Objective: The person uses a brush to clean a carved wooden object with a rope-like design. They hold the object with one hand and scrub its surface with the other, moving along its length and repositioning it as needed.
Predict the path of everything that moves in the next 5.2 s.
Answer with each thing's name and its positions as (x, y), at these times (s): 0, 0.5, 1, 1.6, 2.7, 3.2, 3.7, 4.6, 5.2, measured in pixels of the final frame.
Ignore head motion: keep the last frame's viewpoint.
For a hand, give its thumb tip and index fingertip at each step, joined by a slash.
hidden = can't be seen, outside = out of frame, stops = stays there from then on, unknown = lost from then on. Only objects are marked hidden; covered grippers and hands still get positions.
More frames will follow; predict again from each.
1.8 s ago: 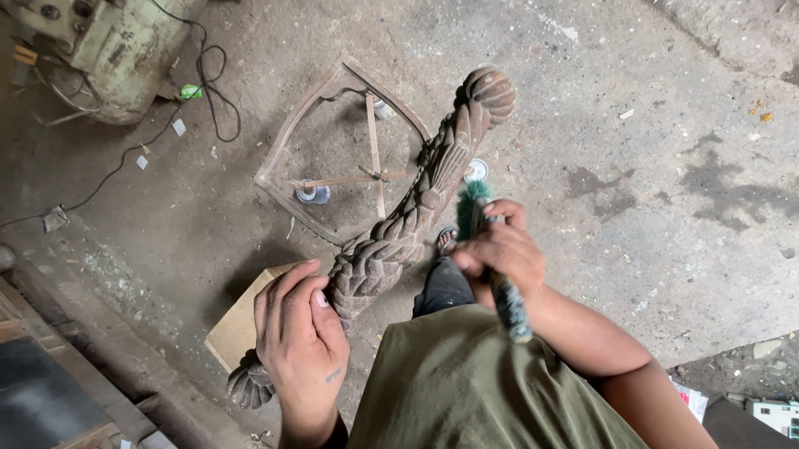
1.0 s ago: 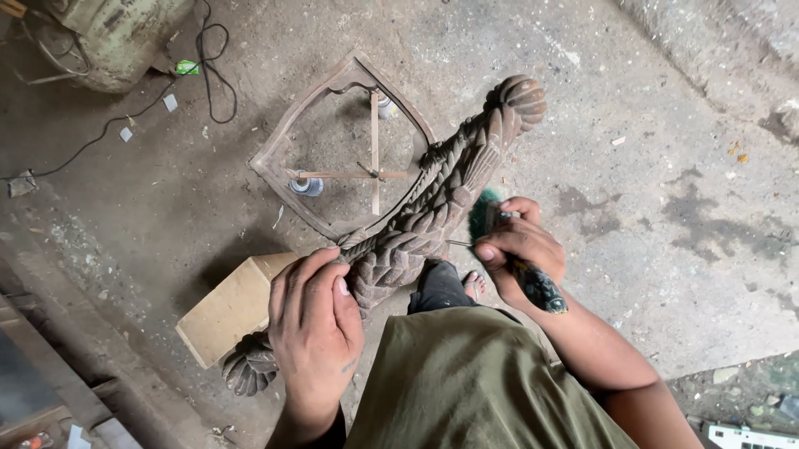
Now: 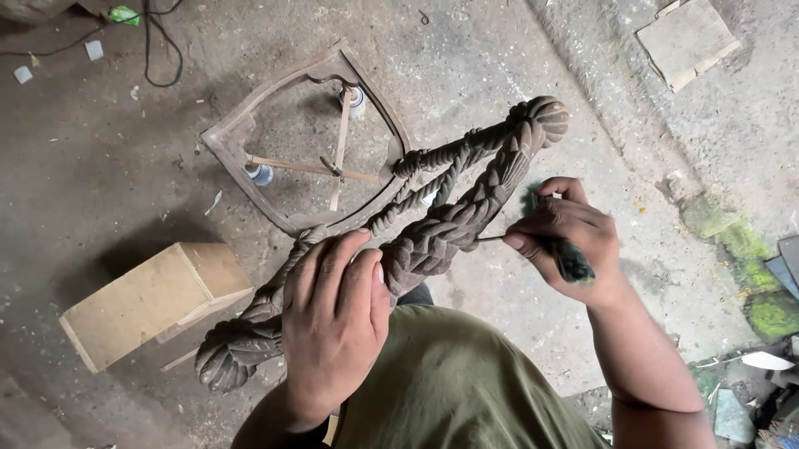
paintbrush with green bristles: (553, 234) (549, 269) (551, 267) (548, 264) (522, 251) (546, 251) (543, 226) (530, 235) (581, 224)
thin metal pick: (492, 238) (490, 246) (489, 244) (488, 243) (454, 237) (472, 240) (478, 228) (462, 235) (510, 222)
left hand: (376, 266)/(375, 252) (376, 266)/(375, 252) (376, 265)/(379, 251) (391, 267)/(384, 253) (420, 302)/(388, 251) (415, 301)/(389, 249) (410, 299)/(386, 252) (415, 302)/(390, 250) (421, 301)/(397, 238)
right hand: (506, 240)/(517, 236) (503, 259)/(512, 264) (501, 253)/(508, 260) (501, 251)/(508, 256) (467, 253)/(469, 246) (492, 250)/(497, 243) (490, 233)/(498, 222) (476, 246)/(477, 233) (527, 229)/(537, 217)

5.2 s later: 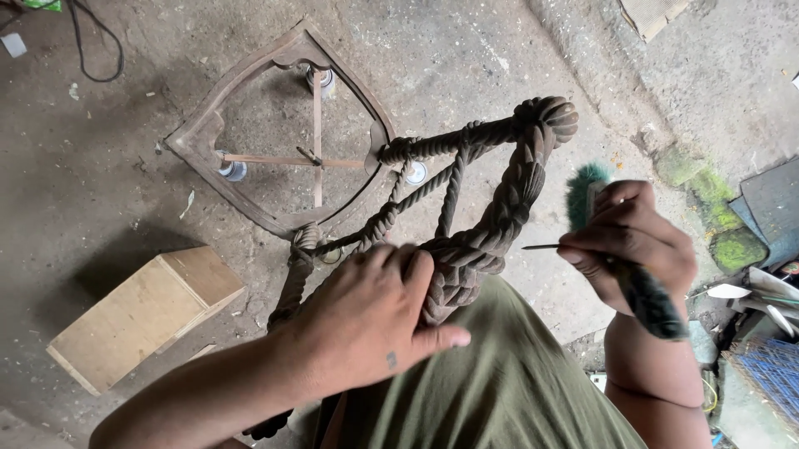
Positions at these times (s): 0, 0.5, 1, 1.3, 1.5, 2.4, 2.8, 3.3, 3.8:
paintbrush with green bristles: (618, 249) (643, 230) (637, 242) (645, 254) (639, 256) (646, 280) (668, 296) (663, 309) (697, 232)
thin metal pick: (543, 247) (518, 252) (492, 258) (472, 262) (462, 264) (474, 271) (480, 274) (458, 263) hidden
left hand: (465, 339)/(421, 264) (471, 233)/(485, 214) (460, 277)/(448, 278) (439, 288)/(428, 287) (445, 288)/(435, 284) (494, 277)/(476, 292) (457, 266)/(463, 272) (441, 252)/(430, 270) (415, 215)/(404, 200)
right hand: (562, 254)/(570, 241) (611, 229)/(600, 183) (655, 222)/(626, 202) (676, 237)/(642, 219) (672, 240)/(643, 220) (684, 271)/(649, 240) (726, 300)/(678, 261) (759, 347)/(673, 271) (708, 319)/(673, 259)

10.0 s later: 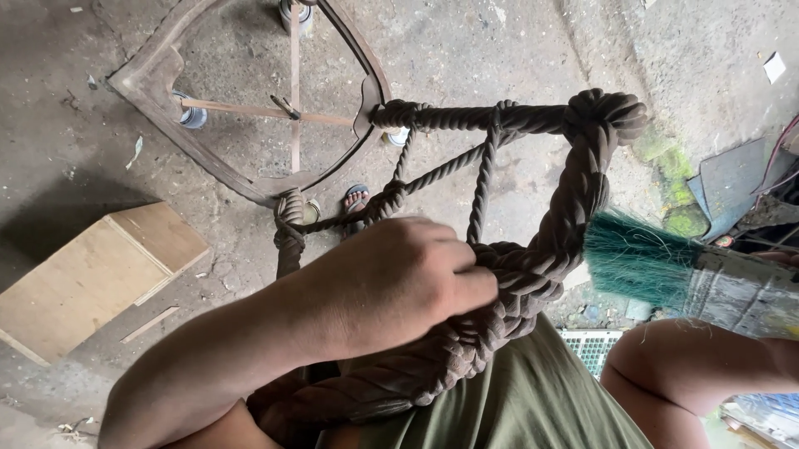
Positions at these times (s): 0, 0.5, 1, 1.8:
paintbrush with green bristles: hidden hidden (684, 238) (709, 302)
left hand: (459, 278)/(456, 292) (427, 152)/(426, 182) (299, 93)/(301, 91) (429, 229)/(444, 220)

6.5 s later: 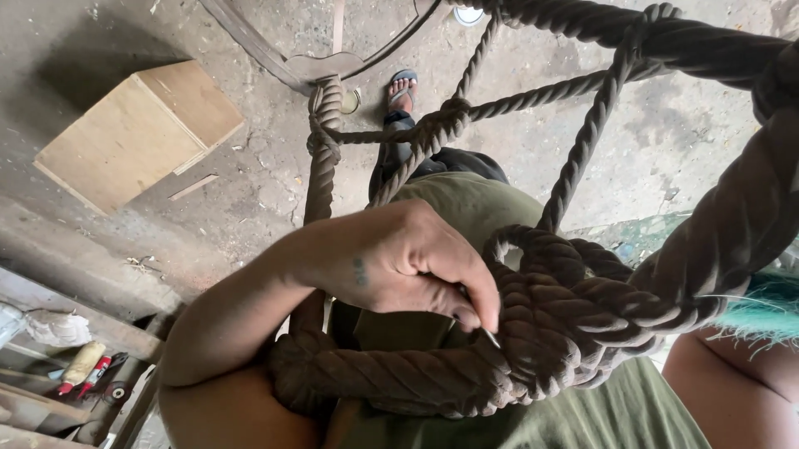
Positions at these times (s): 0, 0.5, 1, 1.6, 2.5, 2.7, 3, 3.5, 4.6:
paintbrush with green bristles: hidden hidden (782, 325) outside outside (795, 357) (785, 369) (636, 345) (547, 287)
thin metal pick: (491, 338) (530, 334) (522, 334) hidden hidden hidden hidden hidden hidden
left hand: (475, 323)/(489, 326) (501, 335)/(534, 321) (491, 335)/(522, 324) (495, 275)/(516, 282) outside/(663, 441) outside unknown

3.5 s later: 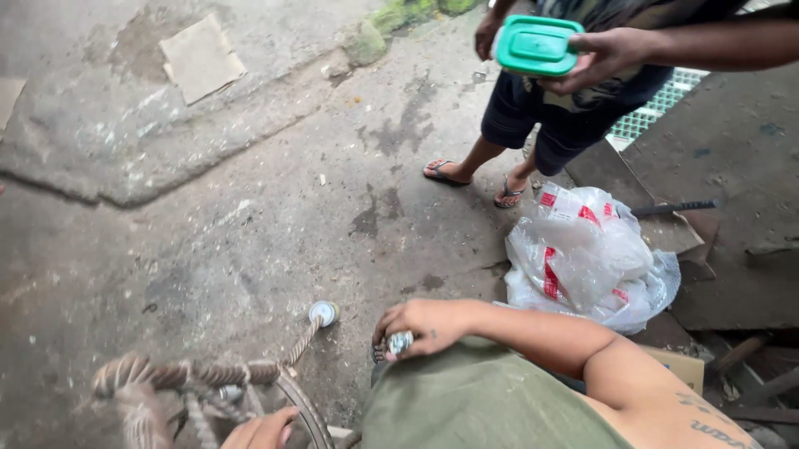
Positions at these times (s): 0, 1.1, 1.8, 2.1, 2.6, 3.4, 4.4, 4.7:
paintbrush with green bristles: (392, 345) (467, 303) (461, 298) (461, 302) (443, 305) (426, 314) (447, 331) (443, 328)
left hand: (287, 429)/(294, 415) (220, 397)/(238, 370) (285, 331)/(256, 359) (293, 307)/(282, 332) (295, 310)/(276, 347) (269, 327)/(272, 354) (282, 342)/(268, 362) (287, 342)/(272, 362)
right hand: (393, 360)/(381, 352) (454, 315)/(444, 310) (449, 313)/(437, 307) (447, 316)/(439, 313) (427, 323)/(435, 311) (411, 344)/(405, 339) (440, 356)/(431, 355) (435, 352)/(427, 347)

